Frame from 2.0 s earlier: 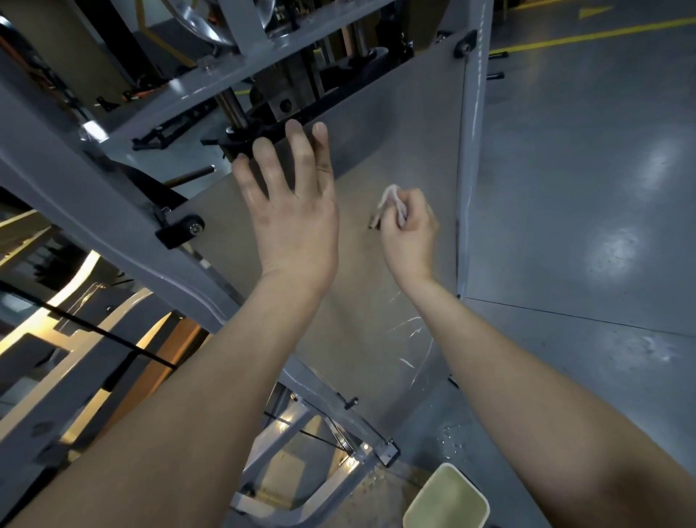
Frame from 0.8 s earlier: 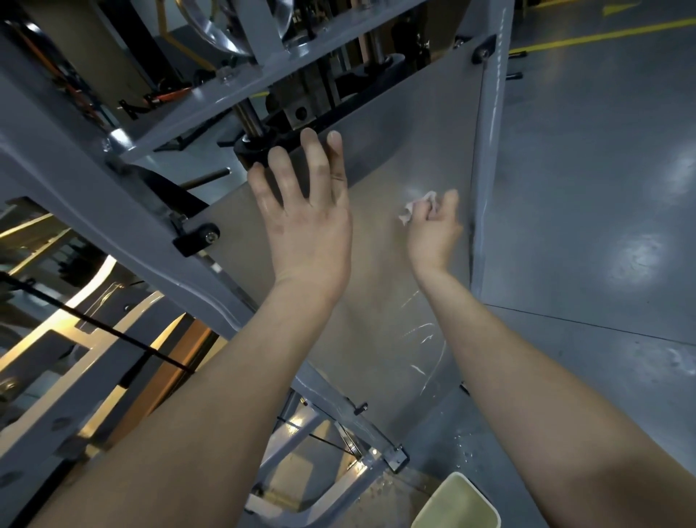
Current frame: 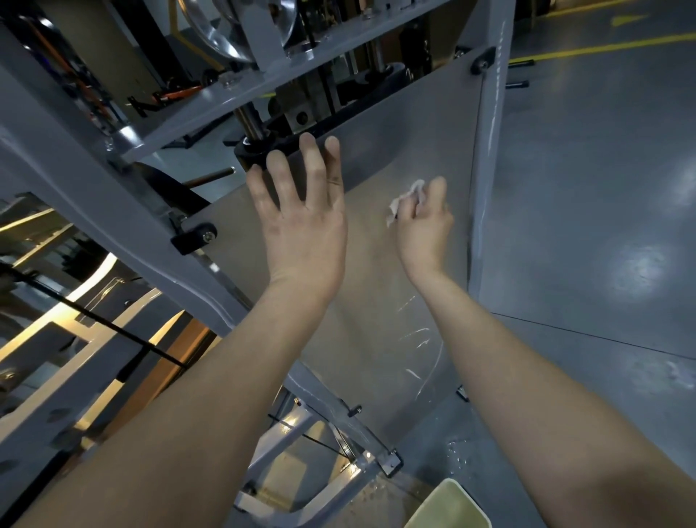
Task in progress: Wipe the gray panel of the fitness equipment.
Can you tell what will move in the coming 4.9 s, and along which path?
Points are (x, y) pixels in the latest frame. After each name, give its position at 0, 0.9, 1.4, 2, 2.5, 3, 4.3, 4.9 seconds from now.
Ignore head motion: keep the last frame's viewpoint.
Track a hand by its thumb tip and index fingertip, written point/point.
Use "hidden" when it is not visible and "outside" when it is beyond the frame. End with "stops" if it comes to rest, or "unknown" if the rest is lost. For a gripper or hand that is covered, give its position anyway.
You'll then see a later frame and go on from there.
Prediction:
small white cleaning cloth: (407, 200) (445, 345) (466, 361) (441, 342) (488, 339) (470, 303) (459, 178) (428, 217)
left hand: (323, 231)/(315, 145) (408, 338)/(420, 353) (442, 328)/(438, 335) (421, 338)/(438, 350) (443, 324)/(441, 307) (449, 283)/(445, 290) (390, 185)/(398, 122) (380, 198)/(393, 113)
right hand: (416, 200)/(422, 202) (448, 342)/(443, 328) (478, 309)/(461, 328) (464, 336)/(449, 319) (472, 298)/(472, 314) (475, 284)/(461, 288) (466, 190)/(461, 170) (437, 220)/(427, 213)

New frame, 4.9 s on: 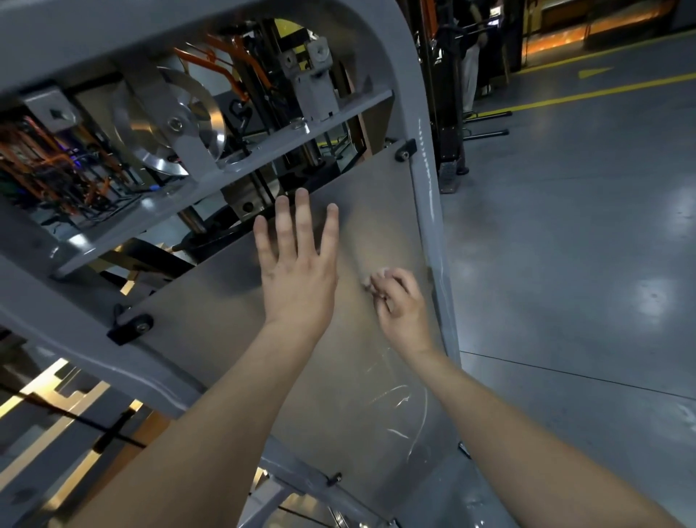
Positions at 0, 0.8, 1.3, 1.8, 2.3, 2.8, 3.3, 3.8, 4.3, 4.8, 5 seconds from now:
small white cleaning cloth: (375, 284) (407, 263) (383, 262) (422, 276) (410, 290) (405, 293) (386, 292) (361, 313) (357, 325) (378, 291) (366, 277)
left hand: (322, 272)/(321, 203) (329, 309)/(346, 256) (325, 312)/(344, 255) (324, 312)/(345, 254) (322, 313)/(343, 256) (324, 309)/(341, 255) (325, 308)/(340, 255) (321, 323)/(332, 274) (313, 333)/(319, 286) stops
right hand: (384, 287)/(373, 280) (412, 272)/(404, 257) (395, 271)/(386, 258) (426, 287)/(421, 277) (418, 285)/(420, 273) (412, 293)/(411, 285) (392, 300)/(384, 289) (375, 319)/(361, 312) (364, 330)/(352, 320) (384, 303)/(374, 294) (376, 291)/(368, 281)

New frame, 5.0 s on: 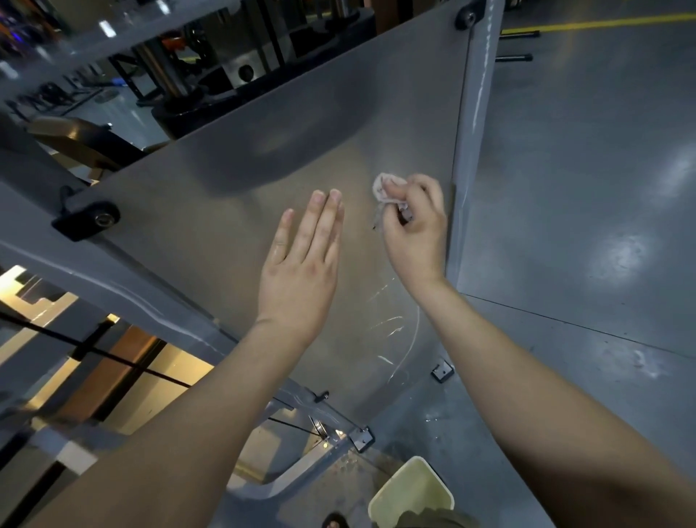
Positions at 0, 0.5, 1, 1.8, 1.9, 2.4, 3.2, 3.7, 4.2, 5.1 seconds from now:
small white cleaning cloth: (388, 193) (385, 237) (359, 247) (361, 256) (383, 221) (381, 290) (412, 239) (377, 262) (417, 247) (396, 283)
left hand: (319, 253)/(334, 198) (316, 259)/(330, 204) (313, 268)/(327, 216) (309, 272)/(330, 218) (309, 273)/(330, 217) (321, 279)/(339, 227) (328, 295)/(360, 248) (326, 302)/(358, 256) (325, 303)/(361, 256) (325, 308)/(359, 260)
right hand: (397, 211)/(390, 198) (392, 246)/(385, 238) (369, 254)/(353, 250) (371, 264)/(361, 260) (394, 231)/(383, 226) (384, 301)/(379, 293) (415, 234)/(413, 240) (380, 261)/(376, 264) (419, 238)/(418, 247) (401, 275)/(403, 282)

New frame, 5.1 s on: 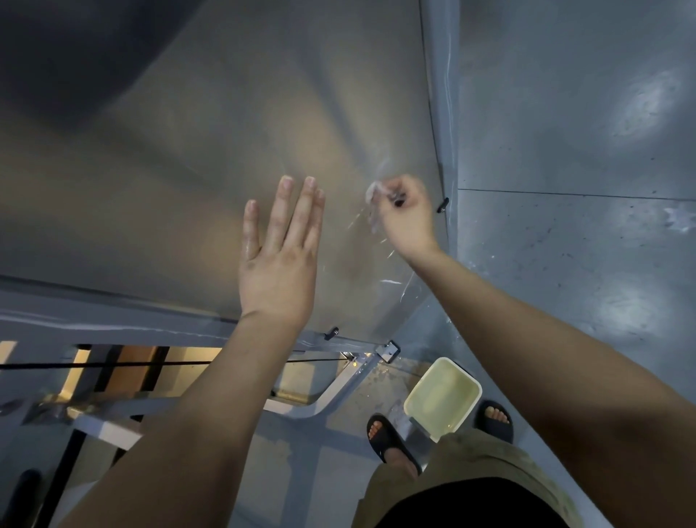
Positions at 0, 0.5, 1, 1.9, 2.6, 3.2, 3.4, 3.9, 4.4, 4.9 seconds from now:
small white cleaning cloth: (377, 199) (359, 225) (336, 266) (370, 229) (323, 296) (387, 314) (384, 315) (371, 308) (365, 267) (390, 245)
left hand: (291, 253)/(316, 182) (293, 256)/(317, 194) (281, 284)/(307, 226) (262, 327)/(286, 278) (289, 332)/(288, 278) (382, 329)/(377, 309) (380, 317)/(376, 307) (355, 306)/(363, 309) (305, 303)/(324, 259) (306, 303)/(325, 260)
right hand: (382, 189)/(384, 197) (363, 219)/(363, 228) (335, 261)/(340, 266) (365, 225)/(369, 239) (321, 288)/(327, 297) (393, 319)/(402, 320) (389, 320)/(396, 317) (362, 308)/(374, 307) (361, 263)/(366, 259) (391, 239)/(391, 250)

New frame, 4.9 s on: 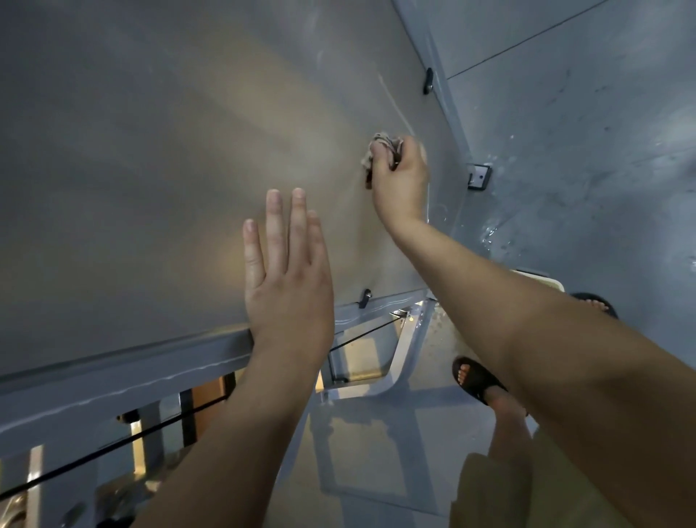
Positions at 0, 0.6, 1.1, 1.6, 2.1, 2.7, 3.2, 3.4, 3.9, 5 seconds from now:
small white cleaning cloth: (381, 152) (358, 204) (380, 156) (396, 159) (404, 167) (378, 165) (408, 156) (390, 157) (380, 124) (446, 248)
left hand: (305, 273)/(299, 205) (328, 250)/(321, 193) (320, 254)/(327, 224) (317, 256)/(330, 227) (321, 259)/(332, 229) (320, 253)/(332, 232) (325, 256)/(333, 230) (326, 253)/(333, 223) (343, 249)/(341, 211) (456, 302)/(412, 274)
right hand: (378, 144)/(384, 158) (356, 203)/(355, 202) (380, 149)/(379, 154) (395, 157)/(396, 164) (409, 165)/(408, 168) (387, 164)/(387, 170) (406, 145)/(408, 154) (389, 143)/(395, 156) (378, 114)/(384, 118) (449, 229)/(454, 233)

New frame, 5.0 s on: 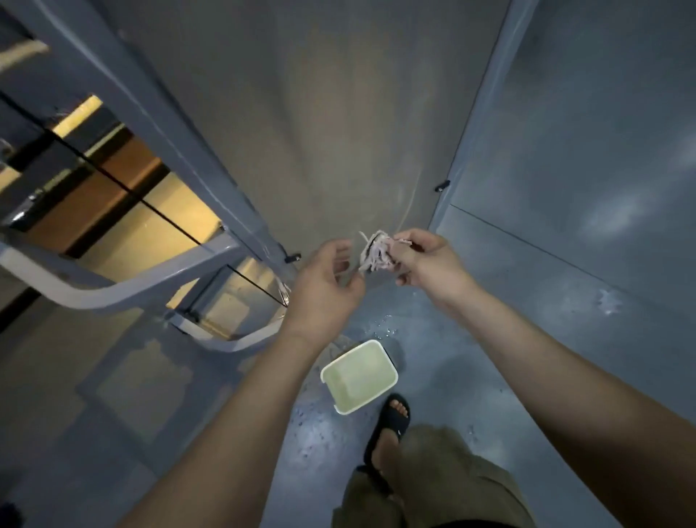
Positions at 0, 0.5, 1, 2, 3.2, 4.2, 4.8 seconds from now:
small white cleaning cloth: (377, 251) (391, 305) (486, 252) (421, 237) (425, 164) (428, 161) (401, 195)
left hand: (359, 275)/(352, 245) (377, 294)/(384, 310) (497, 253)/(442, 249) (403, 240)/(414, 237) (355, 238)/(353, 212) (353, 238)/(354, 212) (344, 242)/(355, 213)
right hand: (387, 245)/(387, 248) (411, 302)/(418, 301) (497, 239)/(508, 220) (424, 237)/(419, 230) (431, 171)/(423, 162) (436, 165)/(429, 152) (407, 195)/(403, 189)

